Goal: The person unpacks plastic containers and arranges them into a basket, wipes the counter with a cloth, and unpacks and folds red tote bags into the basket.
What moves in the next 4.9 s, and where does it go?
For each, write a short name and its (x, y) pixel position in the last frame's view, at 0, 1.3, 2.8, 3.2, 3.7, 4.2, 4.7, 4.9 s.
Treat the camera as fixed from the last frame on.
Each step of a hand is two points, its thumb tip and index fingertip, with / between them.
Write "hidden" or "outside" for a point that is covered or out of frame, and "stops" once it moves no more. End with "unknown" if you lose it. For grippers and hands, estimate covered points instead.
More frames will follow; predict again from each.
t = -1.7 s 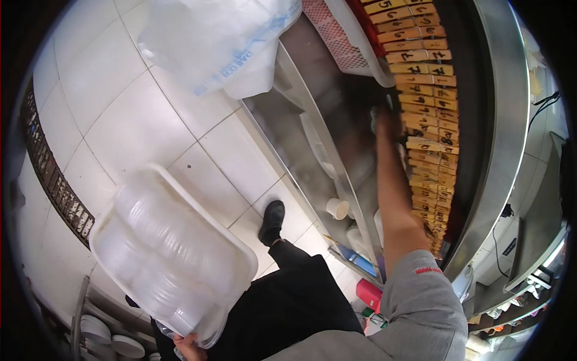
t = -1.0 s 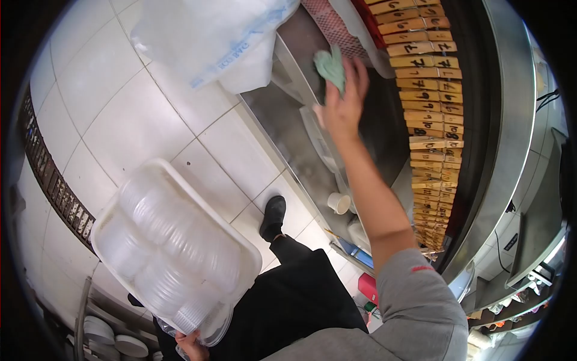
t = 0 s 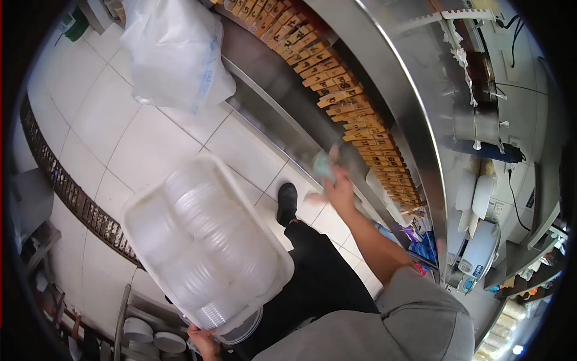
white basket of clear plastic containers: (207, 245) (261, 122) hidden hidden hidden hidden hidden hidden
green cloth: (323, 166) (375, 230) (490, 207) (503, 210) stops
peach cloth: (316, 196) (350, 257) (414, 190) (467, 217) stops
crumpled clear plastic wrapper: (236, 331) hidden (199, 295) outside (358, 302) outside (531, 250) (498, 191)
white perforated basket for tote bags: hidden hidden (165, 172) hidden (484, 116) (495, 116) stops
pile of folded red tote bags: hidden hidden (173, 161) hidden (487, 104) (494, 106) stops
single folded red tote bag: hidden hidden (240, 150) (294, 312) (540, 215) (502, 94) stops
left hand: (212, 330)/(207, 317) (289, 76)/(280, 68) (160, 275)/(153, 269) unknown
right hand: (328, 179)/(329, 164) (393, 245)/(375, 224) (500, 218)/(513, 209) (482, 289)/(471, 238) (550, 237)/(549, 227) unknown

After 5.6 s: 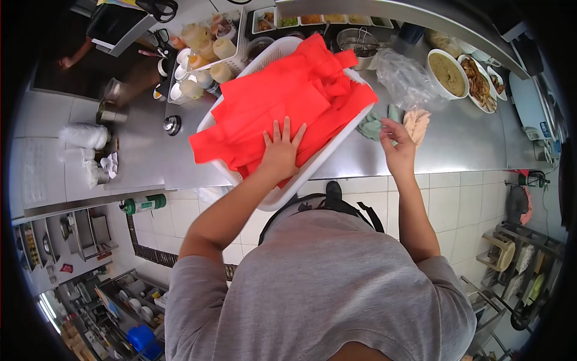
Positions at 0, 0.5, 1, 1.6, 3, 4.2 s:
pile of folded red tote bags: (279, 108) (265, 98) (265, 96) (265, 105) (274, 109) (274, 109)
left hand: (294, 152)/(302, 122) (238, 102)/(242, 77) (228, 89)/(230, 60) (276, 129)/(277, 111) (213, 276)/(212, 272) (35, 214)/(30, 220)
right hand: (383, 133)/(383, 120) (394, 130)/(396, 118) (336, 108)/(334, 106) (340, 74)/(340, 66) (139, 223)/(129, 217) (62, 163)/(59, 157)

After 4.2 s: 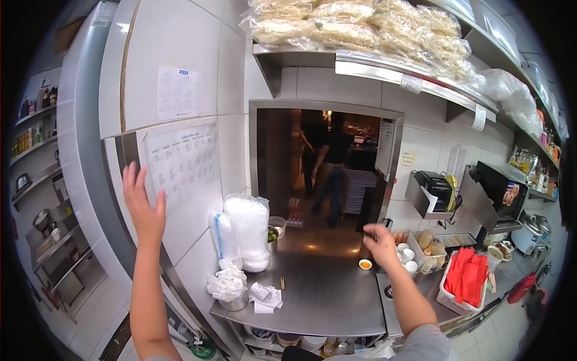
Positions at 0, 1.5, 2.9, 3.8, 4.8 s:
plastic-wrapped pack of red ecobags: hidden outside outside (331, 322) hidden
left hand: (158, 191)/(145, 166) (211, 104)/(214, 95) outside (173, 108)/(160, 96) outside
right hand: (365, 239)/(366, 230) (326, 44)/(338, 49) (337, 48)/(339, 44) (364, 305)/(352, 295) unknown

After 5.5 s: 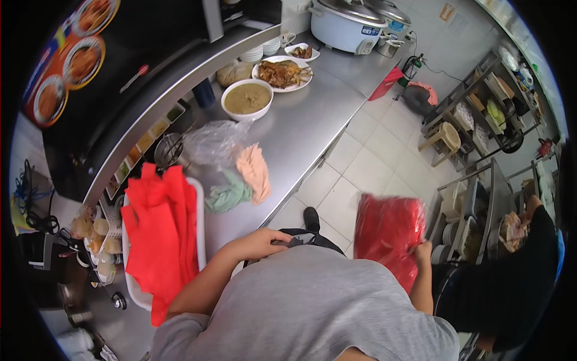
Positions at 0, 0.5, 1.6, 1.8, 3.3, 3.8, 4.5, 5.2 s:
plastic-wrapped pack of red ecobags: (389, 239) (383, 94) (358, 102) (361, 91) (359, 78) (361, 79) (418, 44) (353, 98)
left hand: (286, 250)/(293, 242) (324, 199)/(324, 188) (331, 130)/(319, 116) (343, 120)/(331, 103) (353, 99)/(350, 92) (350, 97)/(349, 96) (386, 67)/(383, 62) (326, 88)/(308, 78)
right hand: (414, 249)/(412, 245) (409, 118)/(404, 110) (328, 93)/(327, 93) (321, 82)/(321, 80) (367, 62)/(369, 55) (357, 66)/(359, 59) (454, 25)/(459, 25) (345, 85)/(349, 75)

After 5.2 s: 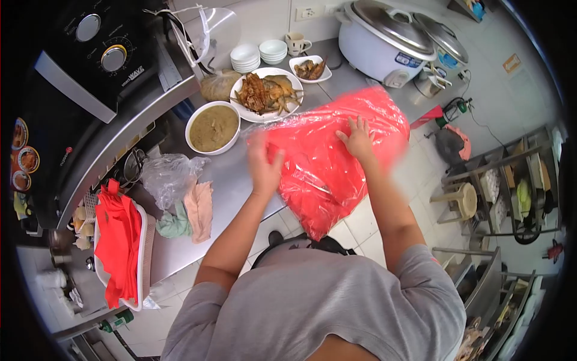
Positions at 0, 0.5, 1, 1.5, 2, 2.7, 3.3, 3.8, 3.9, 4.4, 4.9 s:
plastic-wrapped pack of red ecobags: (332, 161) (336, 146) (343, 141) (349, 138) (349, 134) (348, 145) (361, 164) (393, 88) (395, 96) (380, 101) (382, 103)
left hand: (286, 149)/(268, 129) (306, 175)/(310, 160) (351, 152)/(343, 131) unknown
right hand: (337, 134)/(350, 118) (332, 128)/(343, 112) (392, 114)/(394, 112) (388, 94)/(390, 94) (393, 104)/(393, 102) (413, 154)/(412, 157) (415, 174)/(412, 168) (419, 150)/(409, 145) (412, 148)/(399, 146) (410, 151)/(409, 147) (407, 137)/(404, 141)

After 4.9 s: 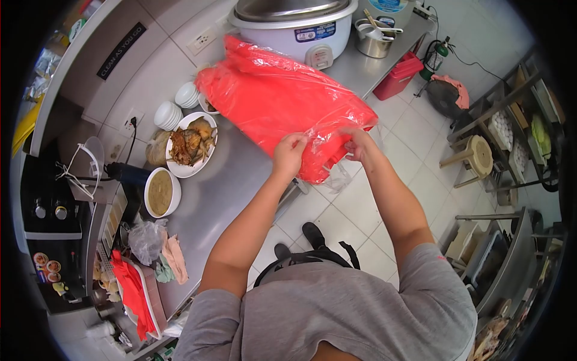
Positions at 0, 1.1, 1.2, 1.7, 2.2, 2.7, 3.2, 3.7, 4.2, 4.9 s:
peach cloth: (175, 258) (175, 258) (175, 258) (175, 258) (175, 258) (163, 233) (154, 240) hidden hidden hidden
stack of flat red tote bags: hidden (446, 136) (482, 146) (261, 135) (275, 148) (215, 230) (189, 270) (192, 256) (184, 244) (171, 257)
left hand: (304, 138)/(304, 138) (278, 116)/(264, 111) (276, 121)/(264, 113) (236, 175)/(237, 168) (196, 277)/(195, 272) (162, 242)/(158, 234) (184, 278)/(169, 268) unknown
right hand: (340, 131)/(343, 134) (523, 142)/(520, 115) (534, 145)/(534, 117) (223, 128)/(205, 101) (236, 144)/(238, 131) (186, 261)/(180, 251) (191, 278)/(181, 266) (171, 210)/(175, 202) (161, 220)/(160, 203) (165, 237)/(158, 225)

